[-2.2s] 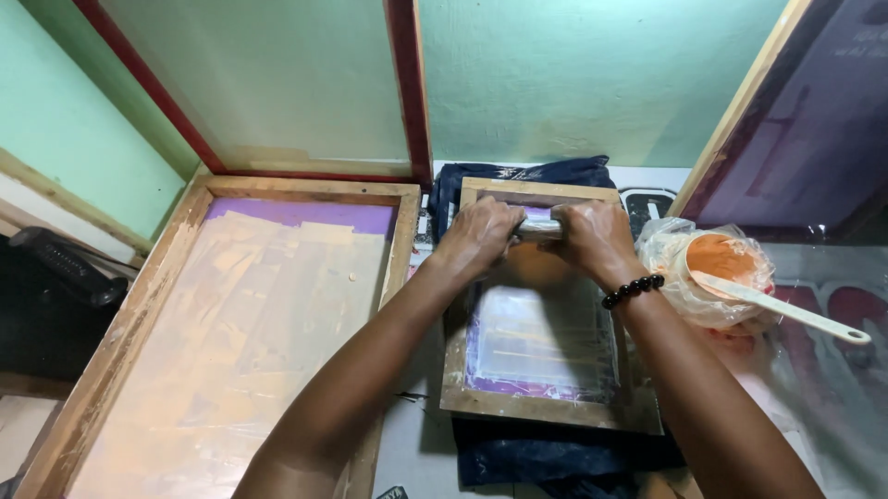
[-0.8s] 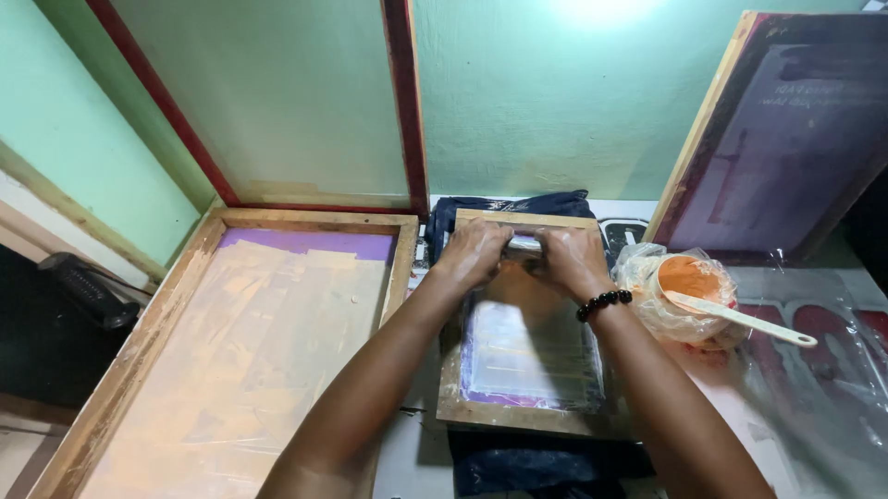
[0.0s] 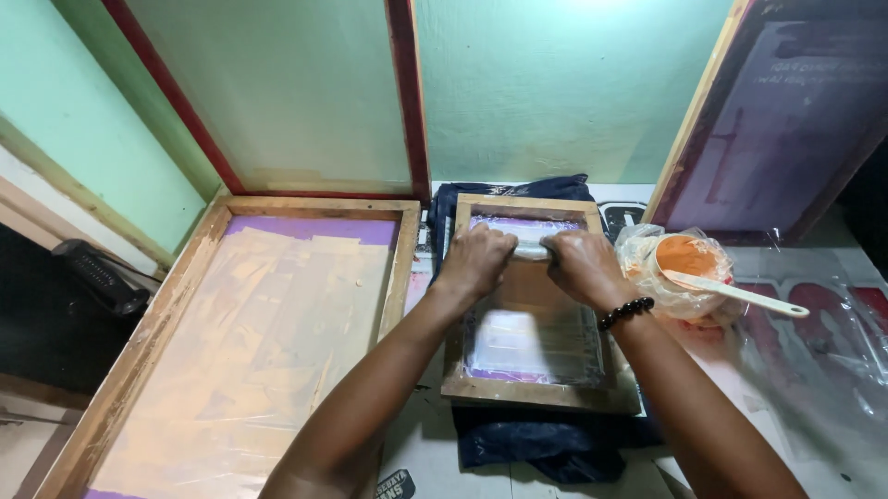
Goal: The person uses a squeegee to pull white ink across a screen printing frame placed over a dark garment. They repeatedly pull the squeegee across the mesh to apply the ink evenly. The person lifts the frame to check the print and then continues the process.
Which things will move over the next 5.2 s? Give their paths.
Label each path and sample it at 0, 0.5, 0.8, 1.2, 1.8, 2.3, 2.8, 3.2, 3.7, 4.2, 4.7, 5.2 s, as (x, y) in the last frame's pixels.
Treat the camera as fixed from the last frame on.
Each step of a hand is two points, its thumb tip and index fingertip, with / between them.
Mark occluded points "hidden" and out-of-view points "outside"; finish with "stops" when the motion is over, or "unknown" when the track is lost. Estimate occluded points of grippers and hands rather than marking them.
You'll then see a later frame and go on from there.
metal-handled squeegee: (530, 254) (535, 271) (527, 229) (539, 315) (542, 350) (561, 314) (565, 285) (599, 304) (597, 318) (597, 325) (607, 305) (607, 305)
left hand: (501, 270)/(503, 256) (495, 283)/(511, 263) (489, 247)/(497, 231) (498, 332)/(506, 315) (497, 356)/(510, 331) (528, 308)/(534, 295) (511, 306)/(515, 258) (514, 363)/(518, 338) (512, 384)/(514, 356) (506, 395)/(519, 368) (458, 421)/(462, 389) (460, 410)/(430, 346)
right hand: (549, 269)/(556, 260) (559, 294)/(568, 285) (540, 246)/(546, 236) (563, 329)/(559, 313) (561, 360)/(569, 341) (574, 326)/(578, 306) (578, 308)/(596, 287) (600, 310)/(627, 297) (598, 320)/(635, 289) (606, 351)/(642, 307) (648, 417)/(656, 367) (622, 428)/(652, 385)

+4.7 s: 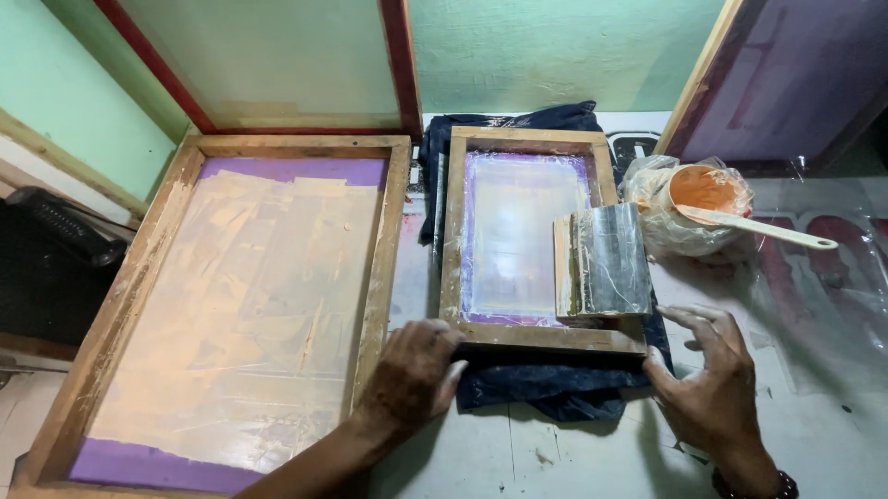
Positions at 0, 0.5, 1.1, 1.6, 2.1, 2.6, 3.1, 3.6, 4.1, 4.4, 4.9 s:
small wooden screen printing frame: (533, 234) (533, 234) (533, 234) (537, 233) (539, 232) (546, 220) (543, 224) (543, 233) stops
left hand: (456, 366)/(459, 335) (458, 355)/(425, 292) (468, 366)/(427, 306) (452, 370)/(428, 297) (453, 391)/(440, 388) (449, 425)/(436, 404) (450, 425)/(436, 435) (469, 435)/(456, 379) (438, 379)/(455, 341) (515, 291)/(505, 290) (576, 414)/(584, 389)
right hand: (651, 357)/(662, 307) (623, 367)/(655, 324) (629, 372)/(647, 337) (655, 335)/(646, 331) (658, 331)/(655, 314) (684, 308)/(679, 295) (672, 317)/(664, 306) (658, 333)/(656, 321) (719, 311)/(711, 306) (622, 258)/(639, 249) (632, 349)/(642, 335)

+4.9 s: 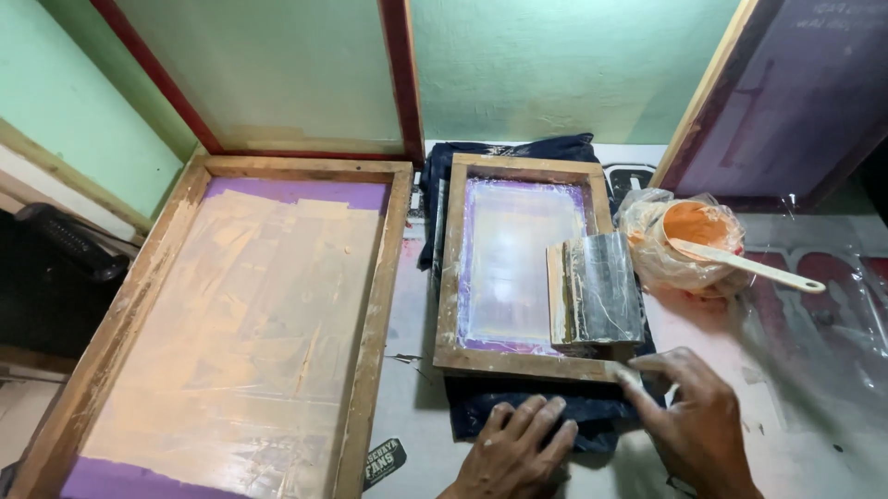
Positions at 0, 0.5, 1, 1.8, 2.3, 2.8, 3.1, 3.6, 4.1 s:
left hand: (564, 446)/(572, 420) (550, 472)/(525, 392) (545, 467)/(523, 391) (531, 453)/(481, 392) (526, 434)/(474, 390) (522, 429)/(472, 387) (515, 434)/(475, 386) (517, 435)/(480, 396) (487, 429)/(458, 429)
right hand: (619, 380)/(629, 366) (550, 383)/(551, 360) (551, 374)/(550, 363) (551, 376)/(548, 350) (550, 383)/(541, 351) (627, 377)/(643, 354) (608, 352)/(627, 370) (613, 351)/(632, 368) (633, 339)/(639, 335)

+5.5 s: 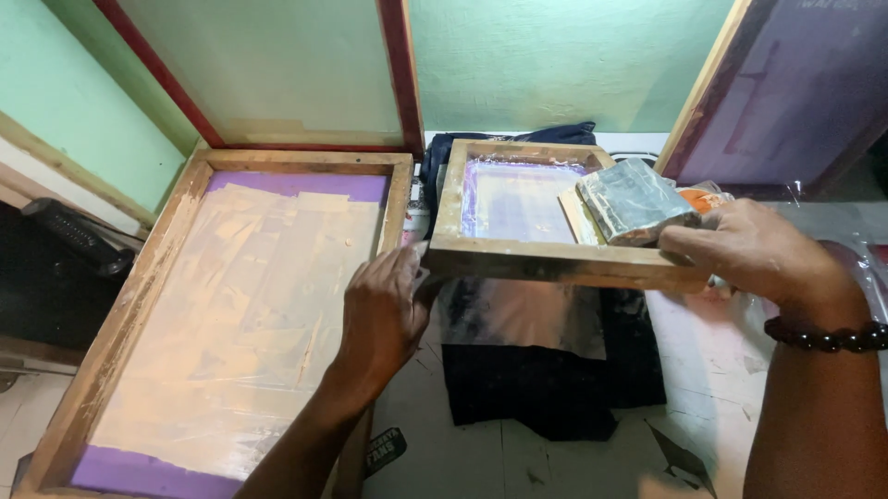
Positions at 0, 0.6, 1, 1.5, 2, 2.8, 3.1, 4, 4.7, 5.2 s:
metal-handled squeegee: (624, 204) (624, 204) (624, 204) (562, 194) (552, 177) (522, 230) (528, 183) (533, 207) (524, 177) (527, 249)
small wooden screen printing frame: (545, 208) (533, 237) (530, 247) stops
left hand: (439, 280)/(421, 244) (435, 350)/(425, 302) (434, 349)/(421, 301) (470, 294)/(464, 258) (489, 238)/(491, 201) (501, 256)/(502, 255) (504, 189)/(506, 182) (511, 218)/(513, 213) (515, 191)/(510, 176) (520, 262)/(510, 259)
right hand: (666, 244)/(700, 267) (632, 313)/(657, 340) (608, 269)/(638, 263) (571, 198)/(616, 191) (550, 192)/(577, 185) (544, 254)/(530, 246) (553, 211)/(552, 190) (555, 228)/(550, 209) (534, 203)/(537, 182) (545, 264)/(541, 257)

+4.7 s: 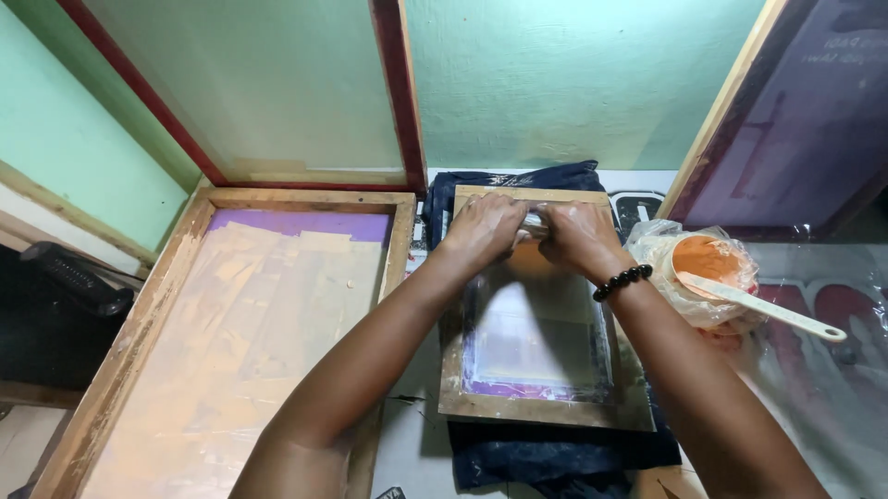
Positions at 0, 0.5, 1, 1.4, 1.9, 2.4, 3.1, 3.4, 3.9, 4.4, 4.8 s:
metal-handled squeegee: (533, 225) (538, 304) (529, 304) (536, 221) (538, 332) (529, 307) (535, 318) (544, 301) (534, 290) (533, 233) (538, 297)
left hand: (522, 234)/(517, 219) (528, 310)/(518, 306) (504, 327)/(510, 326) (519, 218)/(520, 218) (511, 336)/(514, 331) (501, 336)/(508, 325) (514, 328)/(520, 317) (519, 304)/(522, 300) (502, 312)/(511, 286) (511, 230)/(509, 236) (516, 297)/(524, 287)
right hand: (542, 247)/(545, 225) (554, 311)/(550, 304) (541, 322)/(532, 310) (546, 242)/(552, 223) (555, 333)/(548, 328) (546, 333)/(533, 315) (563, 330)/(539, 314) (568, 319)/(555, 308) (559, 303)/(549, 288) (538, 246)/(540, 222) (558, 297)/(545, 292)

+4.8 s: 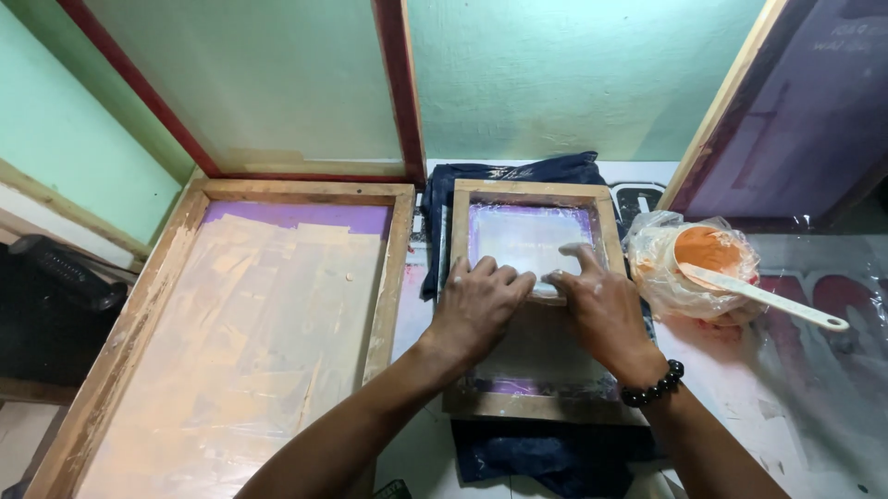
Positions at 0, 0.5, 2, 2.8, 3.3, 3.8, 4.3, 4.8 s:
metal-handled squeegee: (544, 292) (547, 317) (540, 310) (544, 305) (533, 276) (536, 209) (542, 300) (533, 251)
left hand: (521, 292)/(529, 282) (524, 317)/(525, 319) (510, 312)/(517, 312) (516, 314)/(524, 302) (502, 301)/(512, 293) (510, 211)/(515, 209) (515, 300)/(515, 304) (503, 273)/(513, 258)
right hand: (563, 292)/(550, 288) (572, 329)/(560, 313) (563, 319)/(550, 309) (568, 299)/(556, 298) (552, 292)/(543, 285) (552, 224)/(548, 209) (558, 300)/(558, 296) (555, 262)/(550, 252)

